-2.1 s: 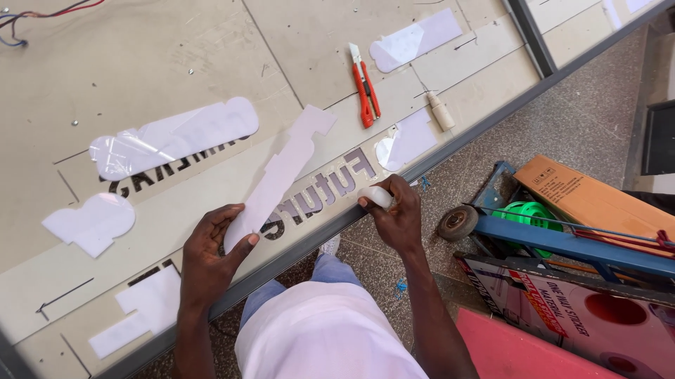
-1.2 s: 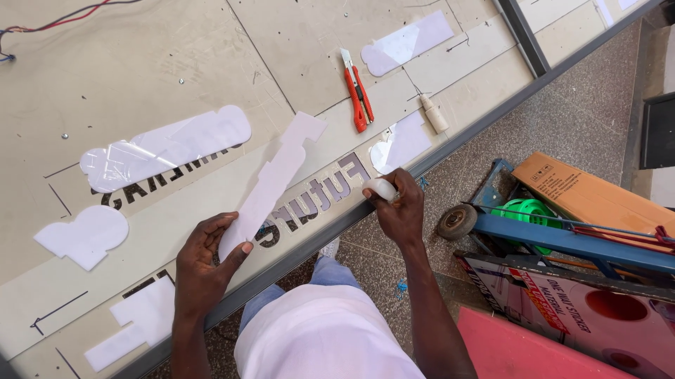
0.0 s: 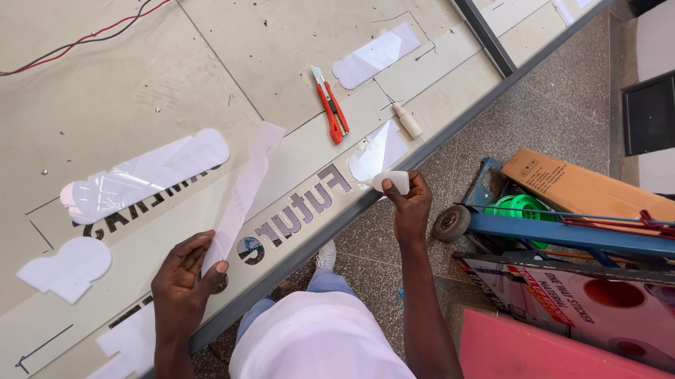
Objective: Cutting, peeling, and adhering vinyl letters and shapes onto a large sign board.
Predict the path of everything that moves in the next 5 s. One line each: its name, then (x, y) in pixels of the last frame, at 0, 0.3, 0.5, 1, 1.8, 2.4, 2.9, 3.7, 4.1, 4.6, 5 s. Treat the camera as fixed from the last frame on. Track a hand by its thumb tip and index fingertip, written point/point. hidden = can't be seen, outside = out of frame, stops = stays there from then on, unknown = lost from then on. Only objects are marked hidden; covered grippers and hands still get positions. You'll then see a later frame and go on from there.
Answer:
long white acrylic cutout: (243, 197) (242, 194) (236, 192) (210, 203) (160, 207) (236, 224) (267, 195) (295, 207) (301, 218) (292, 229) (297, 224)
translucent squeeze glue bottle: (391, 182) (387, 186) (382, 188) (379, 185) (263, 158) hidden hidden (262, 162) stops
left hand: (224, 268)/(207, 240) (221, 267)/(205, 240) (220, 266)/(201, 235) (189, 284)/(200, 243) (155, 290)/(175, 247) (211, 297)/(184, 278) (232, 253)/(170, 238) (243, 266)/(224, 252) (246, 265)/(237, 257) (227, 277)/(221, 274) (233, 274)/(226, 271)
right hand: (384, 181)/(396, 179) (377, 187)/(389, 183) (371, 189)/(384, 183) (374, 185)/(381, 181) (253, 169)/(261, 151) (323, 169)/(303, 153) (347, 165)/(344, 141) (348, 169)/(340, 149) (353, 175)/(347, 158) (351, 188)/(341, 171) (352, 196)/(342, 169)

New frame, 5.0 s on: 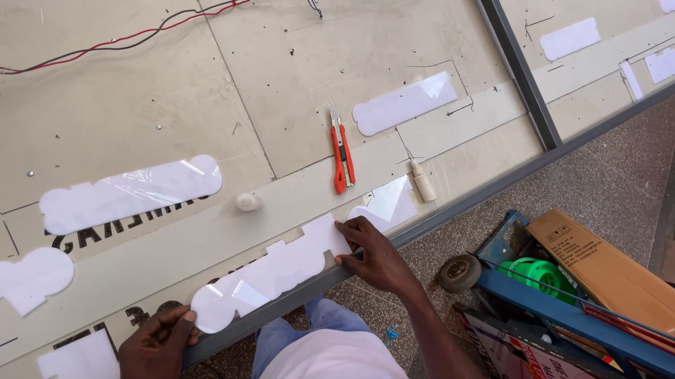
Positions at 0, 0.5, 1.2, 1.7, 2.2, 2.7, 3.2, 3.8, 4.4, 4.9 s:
left hand: (191, 313)/(186, 306) (195, 314)/(194, 304) (196, 308)/(196, 298) (196, 307)/(198, 301) (196, 304)/(198, 299) (210, 316)/(200, 295) (211, 320)/(200, 295) (211, 322)/(199, 291) (211, 321)/(198, 288) (212, 319)/(202, 285)

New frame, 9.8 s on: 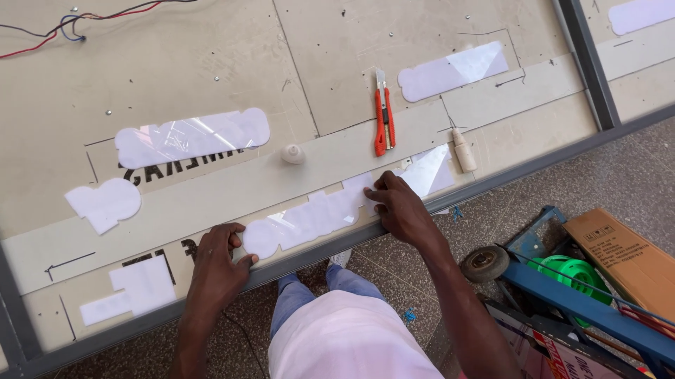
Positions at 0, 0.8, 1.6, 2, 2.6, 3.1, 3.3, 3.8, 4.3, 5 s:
slim cream glue bottle: (463, 153) (463, 153) (463, 153) (463, 153) (467, 146) (412, 174) (411, 172) (391, 178) (369, 185) hidden
left hand: (254, 260)/(244, 233) (247, 264)/(277, 237) (314, 269)/(316, 222) (318, 251)/(315, 225) (319, 249)/(333, 211) (323, 248)/(334, 213) (324, 245)/(335, 212) (323, 244)/(334, 213) (324, 243)/(334, 212) (328, 241)/(342, 204)
right hand: (380, 207)/(366, 188) (382, 207)/(368, 192) (375, 209)/(367, 200) (374, 208)/(365, 200) (455, 149)/(464, 133) (413, 167)/(396, 181) (400, 163)/(397, 181) (397, 172)/(404, 192) (361, 176)/(373, 198) (393, 193)/(405, 196)

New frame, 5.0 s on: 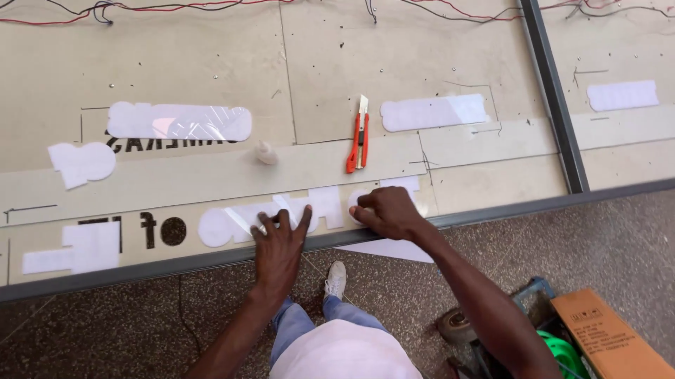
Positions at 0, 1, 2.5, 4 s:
slim cream glue bottle: hidden (329, 196) (357, 212) (329, 201)
right hand: (352, 205)/(367, 213) (336, 216)/(331, 196) (340, 213)/(354, 222) (335, 214)/(332, 195)

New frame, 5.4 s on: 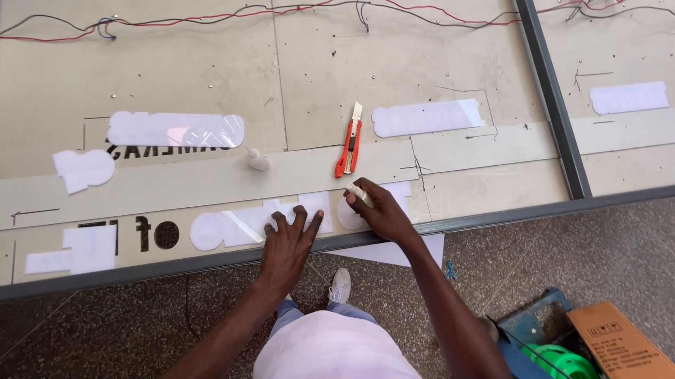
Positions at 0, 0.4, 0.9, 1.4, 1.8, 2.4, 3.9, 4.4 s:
slim cream glue bottle: (361, 195) (343, 199) (340, 205) (346, 151) (366, 142) (416, 229) (535, 321) (375, 321)
orange utility knife: (349, 142) (349, 142) (349, 142) (352, 130) (355, 141) (396, 224) hidden hidden
left hand: (294, 251)/(318, 215) (291, 248)/(318, 213) (287, 245)/(318, 209) (287, 241)/(317, 208) (285, 242)/(318, 207) (292, 243)/(313, 213) (373, 362)/(387, 342) (343, 328)/(352, 310)
right hand: (344, 195)/(348, 198) (327, 204)/(339, 202) (328, 207)/(341, 206) (337, 154)/(349, 131) (358, 147)/(359, 129) (394, 235)/(399, 219) (531, 310)/(524, 293) (352, 326)/(350, 311)

